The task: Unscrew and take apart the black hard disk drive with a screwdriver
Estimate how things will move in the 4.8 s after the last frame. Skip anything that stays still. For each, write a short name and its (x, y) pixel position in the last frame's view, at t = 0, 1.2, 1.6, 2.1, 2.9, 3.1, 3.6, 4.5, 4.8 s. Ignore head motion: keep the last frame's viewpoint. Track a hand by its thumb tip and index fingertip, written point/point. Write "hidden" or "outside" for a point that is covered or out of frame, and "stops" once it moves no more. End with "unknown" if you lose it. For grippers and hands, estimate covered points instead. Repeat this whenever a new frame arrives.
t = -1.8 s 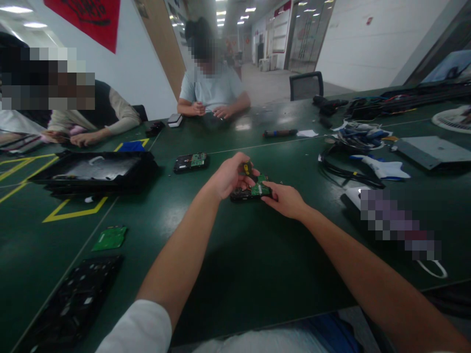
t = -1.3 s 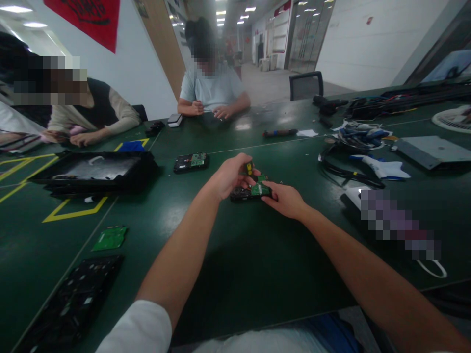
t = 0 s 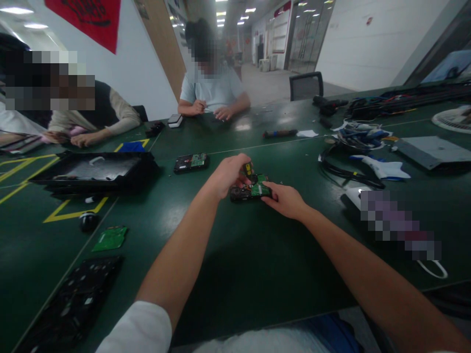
right hand: (265, 197)/(263, 183) (264, 197)/(262, 183) (265, 198)/(263, 184) (265, 197)/(262, 183) (265, 198)/(262, 183) (265, 198)/(263, 183) (292, 181)/(288, 178) (285, 181)/(282, 182) (283, 182)/(280, 182)

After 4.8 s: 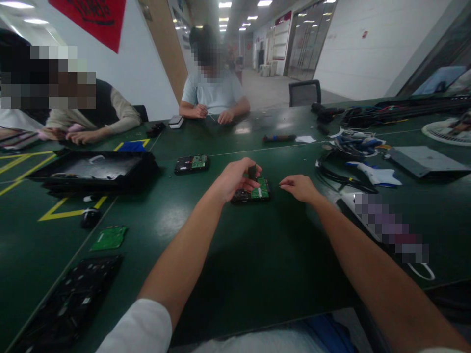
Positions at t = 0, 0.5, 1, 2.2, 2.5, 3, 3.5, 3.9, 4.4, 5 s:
right hand: (282, 186)/(279, 186) (281, 185)/(279, 185) (285, 181)/(283, 184) (283, 185)/(282, 186) (287, 181)/(285, 183) (288, 181)/(284, 179) (286, 183)/(284, 185) (294, 178)/(292, 180) (294, 184)/(294, 183) (290, 181)/(288, 182)

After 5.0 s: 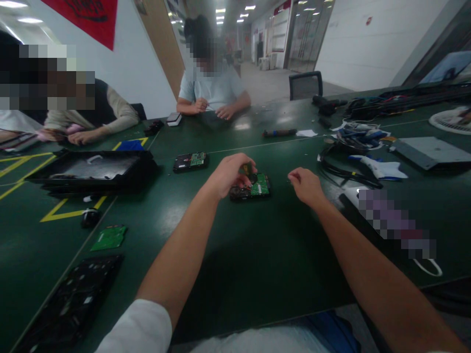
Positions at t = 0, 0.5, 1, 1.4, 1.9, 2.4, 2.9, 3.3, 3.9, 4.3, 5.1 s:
right hand: (290, 176)/(289, 178) (275, 184)/(272, 184) (271, 186)/(270, 186) (266, 189)/(264, 190) (265, 190)/(264, 192) (267, 188)/(263, 190) (267, 191)/(265, 193) (268, 190)/(263, 190) (267, 192)/(262, 190) (265, 195)/(261, 192) (264, 190)/(263, 192)

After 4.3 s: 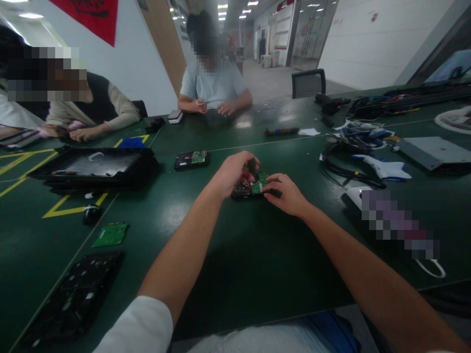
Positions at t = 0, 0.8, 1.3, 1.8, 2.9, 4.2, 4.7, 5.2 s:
black hard disk drive with green circuit board: (251, 187) (251, 188) (251, 188) (254, 187) (254, 184) (262, 181) stops
black and yellow screwdriver: (252, 167) (252, 167) (252, 166) (250, 162) (240, 155) stops
left hand: (253, 155)/(258, 163) (254, 154)/(258, 163) (254, 152)/(258, 162) (265, 165)/(263, 166) (256, 157)/(254, 159) stops
right hand: (267, 194)/(263, 191) (266, 189)/(265, 191) (268, 191)/(266, 193) (262, 196)/(263, 176) (256, 197)/(266, 180) (267, 194)/(260, 190) (263, 192)/(256, 189) (263, 192)/(256, 189)

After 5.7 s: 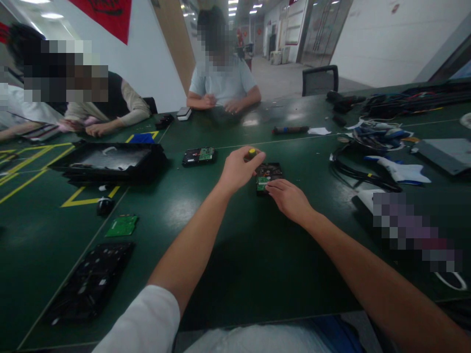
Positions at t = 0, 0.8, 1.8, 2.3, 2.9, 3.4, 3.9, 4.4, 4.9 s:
black and yellow screwdriver: (250, 155) (255, 157) (256, 161) stops

